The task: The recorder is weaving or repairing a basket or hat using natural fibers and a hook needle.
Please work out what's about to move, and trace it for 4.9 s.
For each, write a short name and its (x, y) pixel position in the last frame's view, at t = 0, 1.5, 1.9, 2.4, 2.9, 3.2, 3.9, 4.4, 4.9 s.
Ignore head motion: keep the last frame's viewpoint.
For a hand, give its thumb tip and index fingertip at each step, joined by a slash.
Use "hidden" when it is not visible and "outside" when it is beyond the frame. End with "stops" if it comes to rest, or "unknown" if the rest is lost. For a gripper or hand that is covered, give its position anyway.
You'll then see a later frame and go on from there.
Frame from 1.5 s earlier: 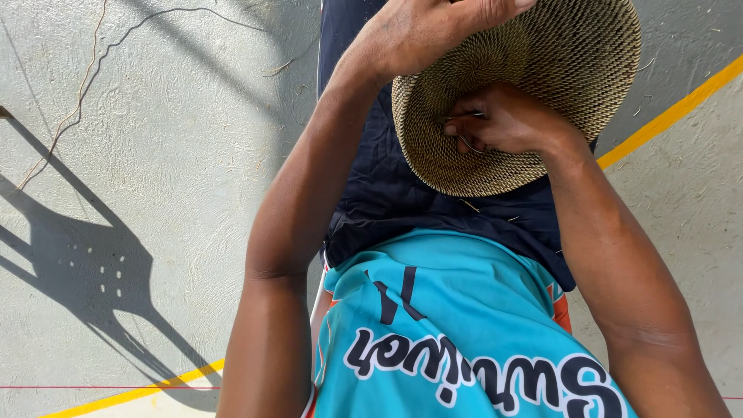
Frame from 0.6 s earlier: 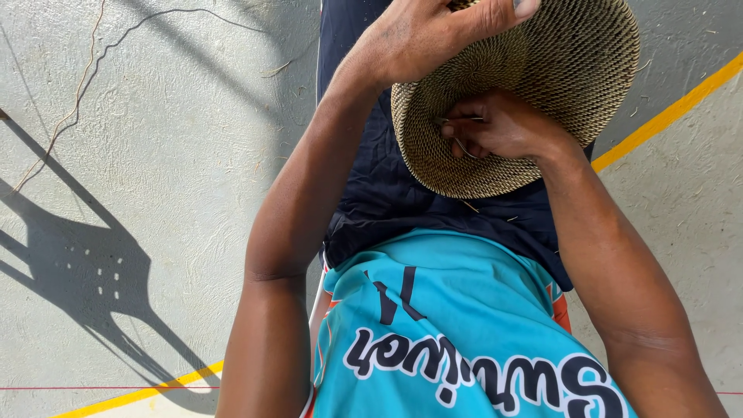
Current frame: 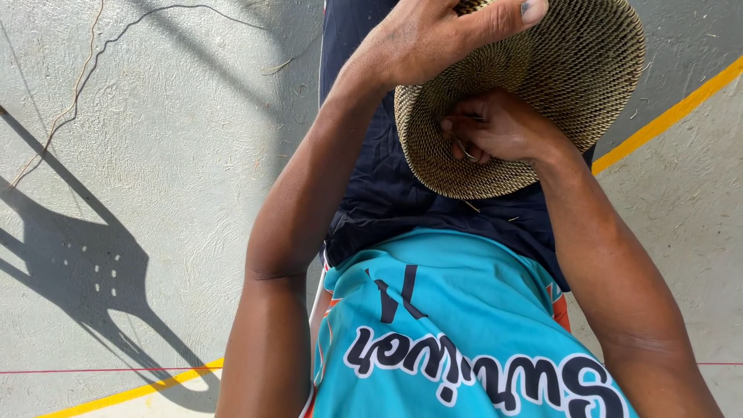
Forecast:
small metal nippers: (464, 135) (482, 126) (482, 133) (526, 92) (541, 139) (520, 116) (497, 128) (500, 127) (501, 151)
left hand: (521, 18)/(513, 12) (516, 19)/(497, 21) (477, 20)/(479, 15) (428, 92)/(405, 13) (544, 31)/(519, 6) (471, 5)/(464, 23) (511, 20)/(490, 34) (505, 20)/(483, 36) (512, 37)/(497, 29)
right hand: (444, 123)/(447, 138) (462, 116)/(465, 134) (464, 125)/(464, 130) (518, 94)/(514, 99) (533, 144)/(530, 140) (514, 114)/(515, 109) (490, 139)/(490, 130) (488, 134)/(487, 130) (492, 160)/(490, 155)

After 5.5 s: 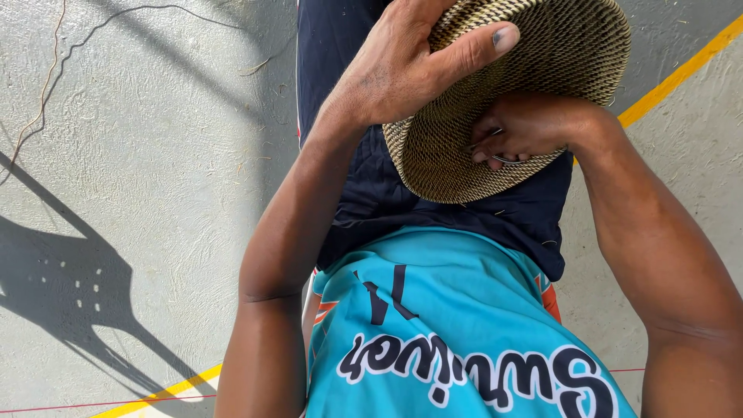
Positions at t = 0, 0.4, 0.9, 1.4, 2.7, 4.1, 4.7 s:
small metal nippers: (490, 145) (486, 142) (485, 140) (491, 123) hidden (478, 79) (465, 81)
left hand: (502, 47)/(495, 3) (496, 45)/outside (496, 44)/outside (494, 44)/(481, 9) (488, 37)/outside (471, 40)/(461, 13) (477, 35)/(467, 8)
right hand: (469, 158)/(482, 163) (469, 155)/(484, 162) (470, 155)/(483, 161) (486, 136)/(484, 135) (732, 404)/(667, 414) (469, 66)/(462, 81) (460, 67)/(452, 81)

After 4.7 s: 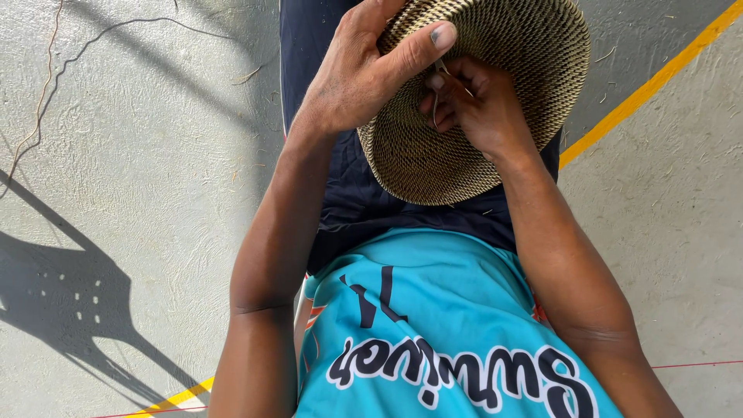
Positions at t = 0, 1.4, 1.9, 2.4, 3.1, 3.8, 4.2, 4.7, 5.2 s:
woven bowl-shaped basket: (472, 91) (473, 93) (473, 95) (477, 94) (475, 81) (449, 122) stops
small metal nippers: (442, 86) (438, 83) (433, 93) (438, 86) (441, 118) (471, 103) (520, 140) hidden hidden
left hand: (442, 43)/(437, 15) (440, 43)/outside (438, 45)/outside (443, 45)/outside (379, 41)/outside (422, 73)/(432, 7) (519, 42)/(499, 6) (543, 66)/(525, 10) (535, 65)/(518, 12)
right hand: (437, 72)/(430, 85) (439, 44)/(422, 59) (429, 63)/(417, 75) (433, 52)/(419, 69) (423, 114)/(428, 127) (461, 101)/(460, 98) (508, 131)/(510, 131) (480, 131)/(493, 83) (475, 118)/(500, 83)

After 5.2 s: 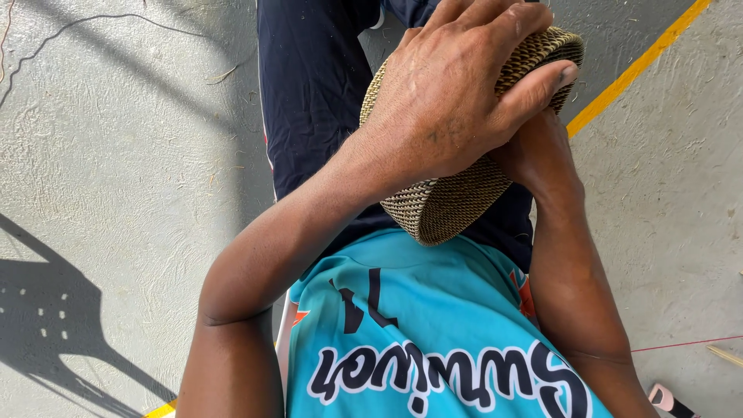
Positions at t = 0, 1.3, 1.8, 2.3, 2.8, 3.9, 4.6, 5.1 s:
woven bowl-shaped basket: (464, 132) (471, 130) (469, 130) (469, 131) (467, 131) (469, 126) (473, 123) (476, 123)
small metal nippers: hidden hidden hidden hidden (458, 149) (462, 142) (443, 125) (451, 128)
left hand: (561, 73)/(540, 17) (516, 72)/(506, 23) (512, 71)/(504, 23) (506, 74)/(498, 25) (505, 73)/(498, 25) (413, 131)/(412, 51) (390, 151)/(381, 86) (392, 151)/(384, 87)
right hand: (474, 121)/(498, 87) (465, 132)/(467, 128) (467, 131)/(467, 128) (452, 141)/(460, 134) (448, 146)/(452, 143) (464, 133)/(452, 134) (452, 123)/(441, 123) (457, 122)/(445, 121)

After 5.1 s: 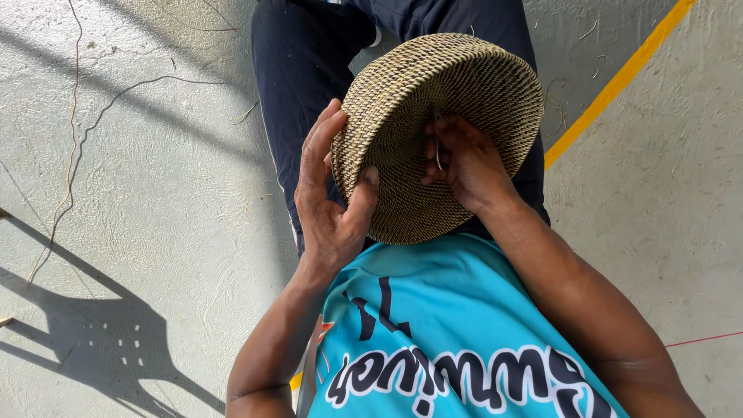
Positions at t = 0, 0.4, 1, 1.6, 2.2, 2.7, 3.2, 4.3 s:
right hand: (443, 130)/(432, 131) (447, 120)/(435, 123) (434, 130)/(424, 133) (431, 127)/(418, 131) (433, 124)/(419, 131) (428, 129)/(417, 130) (432, 124)/(419, 130) (428, 129)/(417, 142)

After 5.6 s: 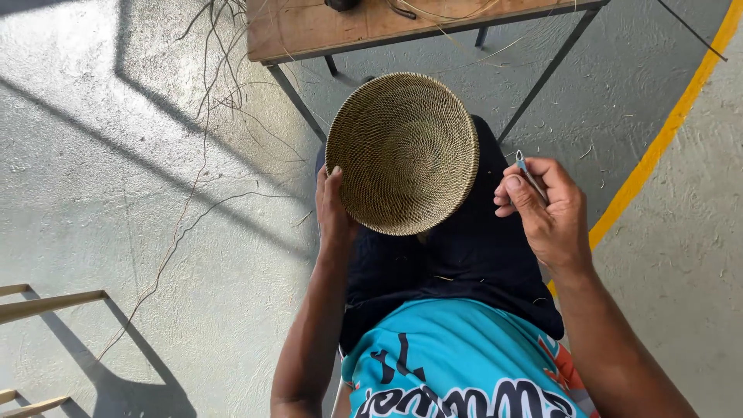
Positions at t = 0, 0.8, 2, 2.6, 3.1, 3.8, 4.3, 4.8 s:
woven bowl-shaped basket: (402, 153) (420, 181) (402, 170) (428, 162) stops
small metal nippers: (527, 174) (512, 175) (506, 188) (471, 216) (464, 217) (465, 221) (462, 222) (466, 217)
left hand: (336, 170)/(345, 159) (353, 181)/(344, 157) (442, 218)/(437, 201) (433, 213)/(437, 200) (435, 220)/(440, 215) stops
right hand: (511, 179)/(508, 173) (488, 183)/(506, 172) (506, 185)/(498, 184) (472, 212)/(460, 213) (471, 210)/(455, 220) (474, 211)/(458, 222) (465, 213)/(455, 227) (474, 209)/(457, 220)

